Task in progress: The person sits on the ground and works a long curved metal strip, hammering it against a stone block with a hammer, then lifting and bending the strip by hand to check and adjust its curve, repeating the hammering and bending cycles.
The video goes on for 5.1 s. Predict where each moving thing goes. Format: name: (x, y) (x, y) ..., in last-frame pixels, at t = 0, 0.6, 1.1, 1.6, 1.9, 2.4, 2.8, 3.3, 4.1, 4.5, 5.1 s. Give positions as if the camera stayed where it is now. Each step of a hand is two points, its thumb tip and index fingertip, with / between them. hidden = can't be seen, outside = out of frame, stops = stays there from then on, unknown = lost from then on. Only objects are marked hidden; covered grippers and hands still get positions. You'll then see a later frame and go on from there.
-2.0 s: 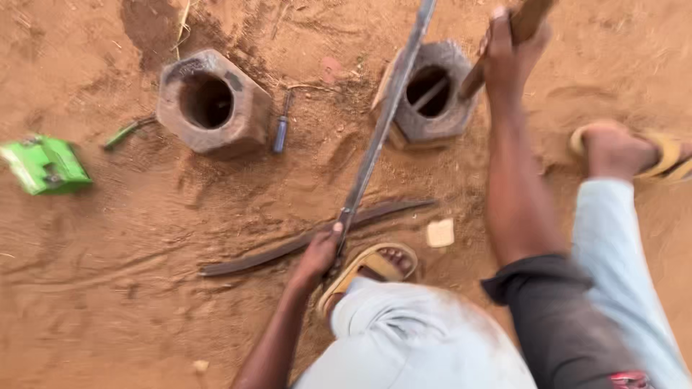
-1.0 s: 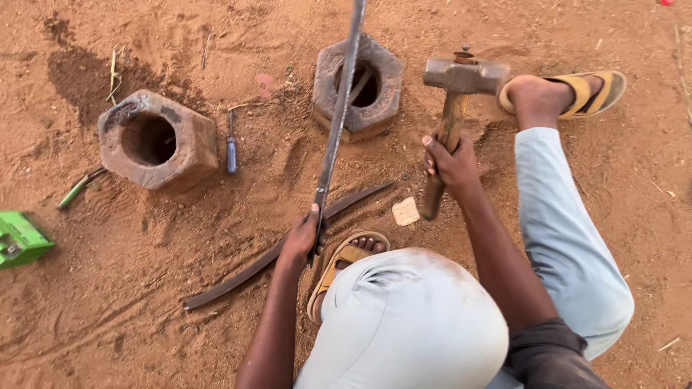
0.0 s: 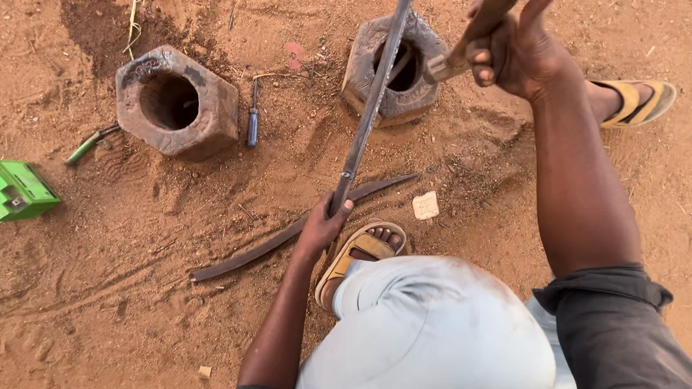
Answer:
long curved metal strip with weld spot: (371, 108) (371, 111) (382, 83) (375, 99) (370, 107) (379, 104) (388, 93) (395, 85) (388, 98) (372, 99) (356, 103)
wooden-handled hammer: (478, 32) (463, 16) (453, 5) (541, 17) (497, 148) (471, 187) (512, 133) hidden hidden (642, 137) (488, 80)
left hand: (351, 203)/(345, 205) (353, 205)/(348, 210) (352, 205)/(348, 198) (349, 201)/(341, 198) (343, 199)/(345, 209) (345, 186)/(349, 208) (360, 162)/(364, 186) (367, 155)/(373, 179) (350, 202)/(357, 226) (336, 207)/(340, 232) (341, 195)/(349, 220)
right hand: outside/(462, 23) (572, 15)/(572, 28) outside outside (488, 144)/(484, 138) (476, 174)/(455, 179) (510, 167)/(510, 163) (533, 66)/(547, 64) (578, 52)/(591, 56) (598, 63)/(596, 71) (492, 111)/(491, 117)

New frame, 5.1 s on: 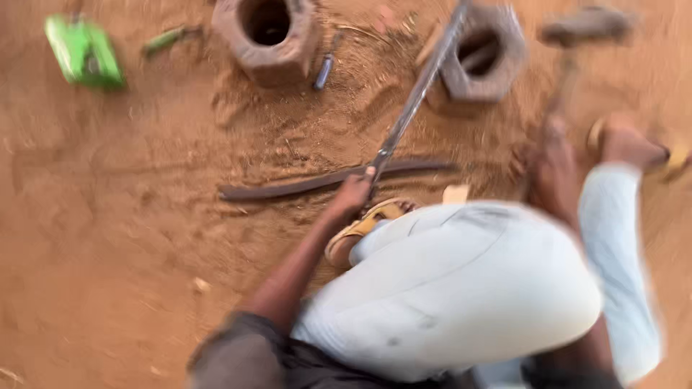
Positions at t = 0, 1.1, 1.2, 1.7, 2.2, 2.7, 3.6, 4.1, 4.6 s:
long curved metal strip with weld spot: (422, 84) (431, 110) (428, 116) (435, 125) (456, 95) (473, 98) (354, 180) (361, 184) (355, 187)
wooden-handled hammer: (562, 92) hidden hidden (522, 113) (523, 178) (503, 194) stops
left hand: (377, 167)/(375, 194) (350, 205)/(348, 228) (344, 213)/(343, 238) (352, 211)/(347, 236) (390, 180)/(380, 179) (438, 191)/(430, 177) (256, 204)/(259, 191) (260, 208)/(264, 190) (291, 204)/(295, 191)
right hand: (556, 122)/(550, 131) (650, 95)/(634, 108) (650, 98)/(636, 112) (523, 125)/(510, 141) (519, 183)/(518, 188) (442, 120)/(452, 140) (396, 173)/(388, 159) (402, 186)/(389, 172) (395, 187)/(384, 175)

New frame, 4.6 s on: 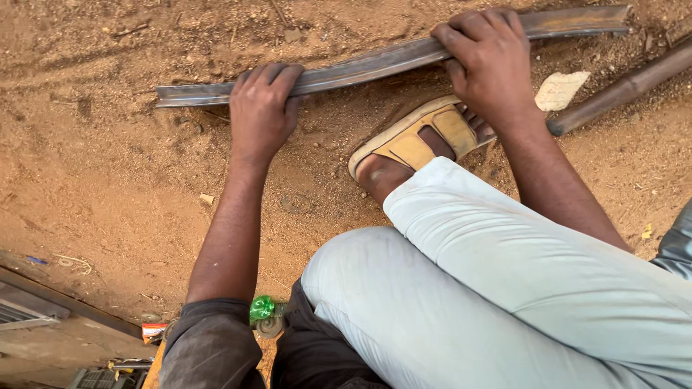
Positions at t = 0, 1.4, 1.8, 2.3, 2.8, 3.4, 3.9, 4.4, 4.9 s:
long curved metal strip with weld spot: (391, 58) (368, 60) (381, 56) (392, 55) (389, 63) (383, 59) (380, 50) (384, 35) (386, 40)
left hand: (296, 87)/(299, 66) (275, 94)/(277, 65) (291, 87)/(285, 59) (299, 84)/(293, 58) (301, 92)/(296, 65) (295, 81)/(293, 58) (296, 80)/(294, 50) (300, 73)/(290, 44) (296, 68)/(280, 40)
right hand: (459, 55)/(443, 34) (498, 58)/(493, 21) (518, 37)/(504, 22) (535, 33)/(518, 22) (541, 46)/(529, 27) (530, 35)/(515, 26) (525, 37)/(511, 26) (507, 23)/(521, 19) (531, 34)/(518, 30)

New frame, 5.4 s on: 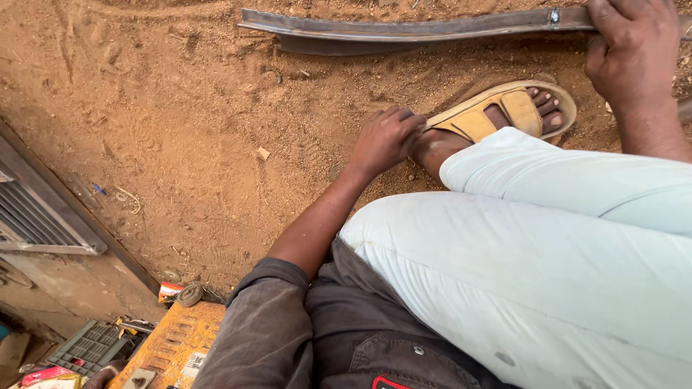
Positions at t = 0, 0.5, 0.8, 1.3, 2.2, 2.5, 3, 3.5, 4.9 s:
long curved metal strip with weld spot: (465, 27) (464, 26) (456, 34) (454, 51) outside outside (459, 21) (456, 41) (462, 25)
left hand: (418, 132)/(421, 121) (385, 85)/(388, 63) (387, 52)/(380, 14) (394, 68)/(395, 34) outside outside/(389, 1) (355, 39)/(362, 18) (358, 63)/(360, 41) (336, 40)/(331, 32)
right hand: (622, 36)/(600, 20) (611, 28)/(596, 17) (611, 32)/(588, 19) (611, 53)/(589, 38) (630, 12)/outside (623, 18)/outside (603, 27)/(600, 9) (596, 52)/(588, 28) (616, 16)/(615, 18)

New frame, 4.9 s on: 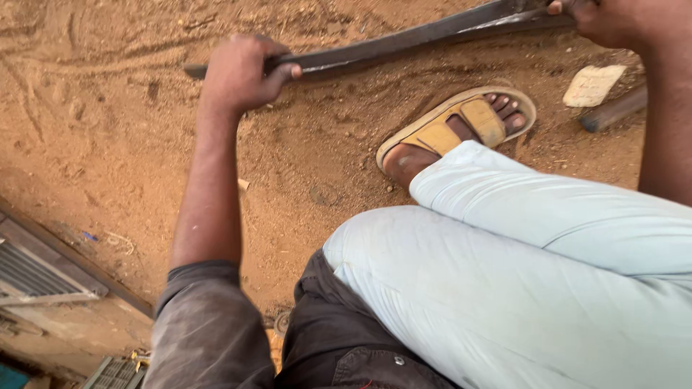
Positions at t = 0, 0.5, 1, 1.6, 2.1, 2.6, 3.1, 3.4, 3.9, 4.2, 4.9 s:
long curved metal strip with weld spot: (416, 36) outside outside outside outside outside outside outside outside outside outside
wooden-handled hammer: (622, 108) (622, 108) outside outside outside outside outside hidden hidden hidden hidden
left hand: (294, 67)/(288, 59) (458, 39)/(445, 50) outside outside/(530, 9) outside outside outside outside outside outside outside
right hand: (565, 7)/(565, 7) outside (652, 59)/(665, 62) outside outside outside outside outside outside outside outside

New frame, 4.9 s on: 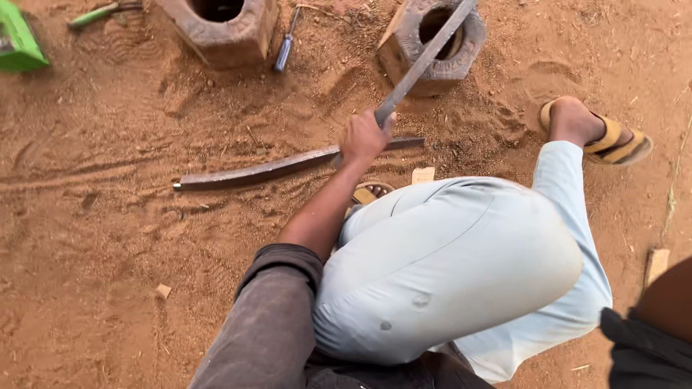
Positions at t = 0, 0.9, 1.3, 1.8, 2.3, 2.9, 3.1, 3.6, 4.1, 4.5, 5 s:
long curved metal strip with weld spot: (441, 39) (442, 31) (441, 33) (442, 28) (421, 52) (423, 54) (420, 58) (417, 46) (405, 65) (331, 125) (314, 159)
wooden-handled hammer: hidden (491, 51) (576, 73) (691, 103) (477, 64) (486, 103) (489, 115) (496, 143) (467, 169) stops
left hand: (392, 120)/(375, 125) (386, 109)/(370, 113) (392, 107)/(373, 111) (379, 113)/(366, 112) (381, 104)/(367, 106) (385, 113)/(371, 109) (387, 107)/(373, 102) (371, 89)/(358, 96) (341, 93)/(315, 84) (238, 155)/(221, 143) (224, 189)/(219, 178)
right hand: (561, 86)/(565, 95) (491, 82)/(486, 90) (564, 92)/(565, 103) (577, 71)/(573, 86) (499, 94)/(502, 108) (566, 78)/(561, 101) (544, 91)/(539, 113) (484, 167)/(480, 171) (507, 117)/(528, 81) (429, 119)/(429, 111) (383, 152)/(380, 142)

